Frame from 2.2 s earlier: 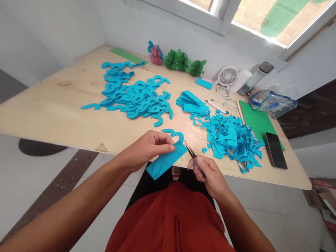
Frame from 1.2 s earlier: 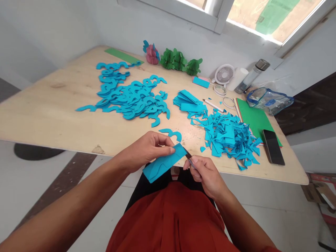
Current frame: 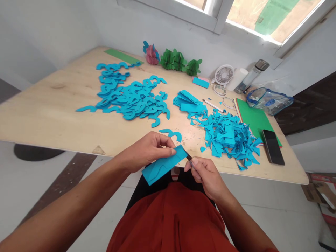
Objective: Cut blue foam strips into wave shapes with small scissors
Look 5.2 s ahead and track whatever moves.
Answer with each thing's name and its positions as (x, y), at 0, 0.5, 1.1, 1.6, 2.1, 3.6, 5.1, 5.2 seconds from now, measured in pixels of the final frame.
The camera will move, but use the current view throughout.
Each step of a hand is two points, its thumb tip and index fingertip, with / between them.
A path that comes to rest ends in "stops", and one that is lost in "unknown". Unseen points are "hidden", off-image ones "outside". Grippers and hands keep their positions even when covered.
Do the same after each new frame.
blue rectangular foam strip: (164, 165) (162, 166) (163, 167) (162, 168) (163, 168) (161, 168) (163, 173) (163, 172)
blue wave-shaped foam piece: (163, 163) (161, 164) (162, 165) (161, 166) (162, 166) (160, 165) (161, 171) (161, 171)
left hand: (180, 152)/(173, 157) (178, 153)/(174, 158) (179, 155)/(173, 161) (180, 157)/(173, 162) (179, 158)/(173, 163) (178, 158)/(174, 163) (178, 165)/(174, 170) (179, 166)/(175, 171)
right hand: (192, 158)/(185, 173) (192, 160)/(186, 175) (193, 161)/(188, 177) (194, 162)/(188, 179) (194, 161)/(189, 178) (194, 162)/(195, 179) (182, 165)/(185, 169) (183, 164)/(186, 169)

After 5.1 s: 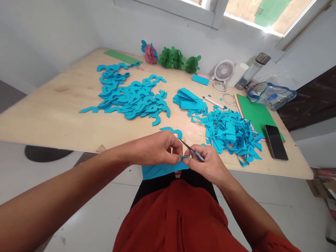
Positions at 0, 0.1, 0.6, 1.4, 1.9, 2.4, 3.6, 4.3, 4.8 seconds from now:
small scissors: (193, 151) (193, 151) (201, 142) (195, 139) (191, 138) (179, 152) (181, 150) (183, 148) (183, 147)
blue rectangular foam strip: (164, 169) (164, 168) (175, 147) (164, 145) (160, 142) (153, 139) (157, 141) stops
blue wave-shaped foam piece: (162, 167) (162, 167) (174, 150) (163, 147) (159, 145) (152, 142) (156, 143) stops
left hand: (178, 161)/(174, 165) (179, 162)/(175, 166) (165, 151)/(169, 142) (180, 144)/(177, 143) (174, 141)/(172, 142) (169, 138)/(164, 142) (174, 141)/(171, 146) stops
right hand: (182, 161)/(186, 164) (183, 160)/(186, 165) (190, 149)/(192, 153) (181, 147)/(184, 149) (181, 143)/(182, 147) (182, 154)/(175, 167) (184, 150)/(177, 166) (186, 149)/(179, 161) (186, 149)/(179, 163)

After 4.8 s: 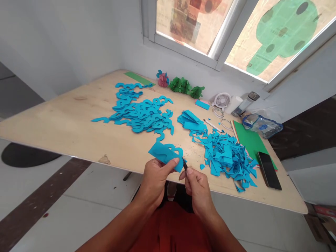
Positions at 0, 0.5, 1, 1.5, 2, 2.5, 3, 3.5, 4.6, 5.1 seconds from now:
small scissors: (185, 166) (188, 166) (197, 161) (199, 163) (198, 164) (192, 168) (195, 163) (194, 156) stops
blue rectangular foam strip: (165, 155) (170, 152) (176, 157) (180, 160) (180, 162) (179, 160) (179, 162) (183, 165) stops
blue wave-shaped foam piece: (164, 157) (169, 154) (175, 159) (179, 161) (180, 162) (179, 162) (179, 163) (182, 166) stops
left hand: (181, 159)/(177, 163) (183, 158)/(180, 161) (188, 165)/(185, 167) (191, 168)/(189, 168) (186, 166)/(185, 167) (184, 164)/(183, 166) (185, 167)/(183, 170) (187, 171)/(185, 173) (187, 172)/(182, 176) (188, 172)/(183, 179)
right hand: (189, 168)/(180, 181) (191, 166)/(183, 181) (191, 167)/(190, 170) (189, 169)/(192, 174) (188, 170)/(191, 174) (195, 169)/(189, 181) (198, 165)/(191, 176) (185, 161)/(188, 166) (185, 161)/(187, 167) (185, 162)/(187, 169)

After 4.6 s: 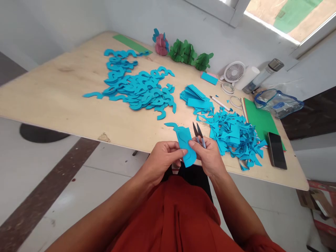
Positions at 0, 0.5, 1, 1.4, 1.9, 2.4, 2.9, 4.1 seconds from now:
small scissors: (200, 135) (200, 136) (200, 135) (200, 136) (199, 143) (200, 142) (199, 143) (200, 145)
blue rectangular foam strip: (186, 146) (186, 147) (186, 147) (185, 146) (181, 141) stops
blue wave-shaped foam piece: (185, 147) (186, 147) (186, 148) (185, 147) (180, 142) (180, 141) (179, 141) (182, 141)
left hand: (191, 153)/(185, 156) (192, 152)/(187, 159) (192, 153)/(186, 157) (190, 152)/(185, 156) (187, 146)/(182, 150) (186, 145)/(182, 149) (183, 143)/(179, 150) (186, 143)/(178, 150)
right hand: (188, 141)/(191, 147) (188, 142)/(191, 149) (188, 142)/(192, 149) (189, 142)/(191, 148) (188, 149)/(192, 155) (188, 148)/(192, 154) (188, 149)/(192, 154) (190, 150)/(193, 156)

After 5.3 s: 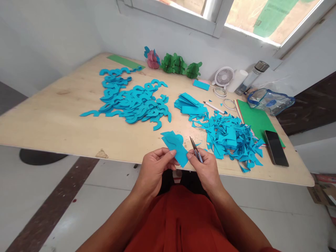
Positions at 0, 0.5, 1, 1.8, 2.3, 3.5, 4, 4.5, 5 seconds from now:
small scissors: (196, 150) (195, 148) (194, 145) (181, 158) (179, 160) (196, 146) (195, 150) stops
blue rectangular foam strip: (176, 149) (175, 147) (174, 143) (173, 139) (175, 140) (176, 144) (175, 148) stops
blue wave-shaped foam piece: (175, 149) (174, 147) (173, 143) (172, 141) (174, 142) (174, 145) (174, 149) stops
left hand: (179, 152)/(175, 158) (179, 149)/(174, 156) (177, 146)/(175, 152) (176, 145)/(172, 149) (177, 147)/(174, 146) (177, 145)/(174, 149) (172, 140)/(169, 146) (173, 139)/(170, 142) (172, 139)/(168, 143)
right hand: (188, 154)/(187, 160) (186, 152)/(186, 157) (187, 146)/(185, 154) (185, 153)/(180, 156) (181, 154)/(178, 157) (186, 150)/(189, 157) (186, 154)/(188, 161) (185, 157)/(187, 161) (186, 159)/(186, 161)

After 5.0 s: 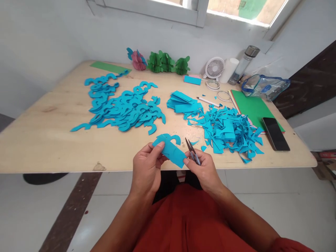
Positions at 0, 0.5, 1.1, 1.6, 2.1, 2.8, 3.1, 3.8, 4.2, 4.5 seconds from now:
small scissors: (192, 152) (192, 152) (194, 153) (221, 150) (255, 133) (244, 112) (239, 127) (248, 118) (226, 143) (226, 150)
blue rectangular foam strip: (171, 151) (170, 150) (175, 153) (202, 146) (245, 123) (232, 111) (233, 110) hidden hidden hidden
blue wave-shaped foam piece: (170, 153) (169, 151) (173, 155) (175, 149) (198, 150) (215, 140) (219, 140) (195, 150) (196, 156) (185, 156)
blue rectangular foam strip: (228, 130) (228, 130) (228, 130) (228, 130) (228, 130) (228, 130) (228, 125) (242, 113) (205, 143) (205, 151)
left hand: (166, 142)/(163, 147) (165, 142)/(162, 145) (171, 147)/(168, 150) (173, 145)/(164, 145) (195, 142)/(186, 143) (213, 132)/(207, 134) (216, 132)/(210, 134) (191, 141)/(185, 143) (190, 144)/(187, 147) (179, 145)/(175, 148)
right hand: (184, 160)/(185, 162) (184, 162)/(184, 163) (183, 159)/(191, 165) (211, 152)/(217, 160) (248, 131)/(252, 140) (241, 111)/(242, 113) (236, 127)/(235, 133) (246, 120)/(245, 126) (215, 145)/(218, 153) (215, 153)/(218, 161)

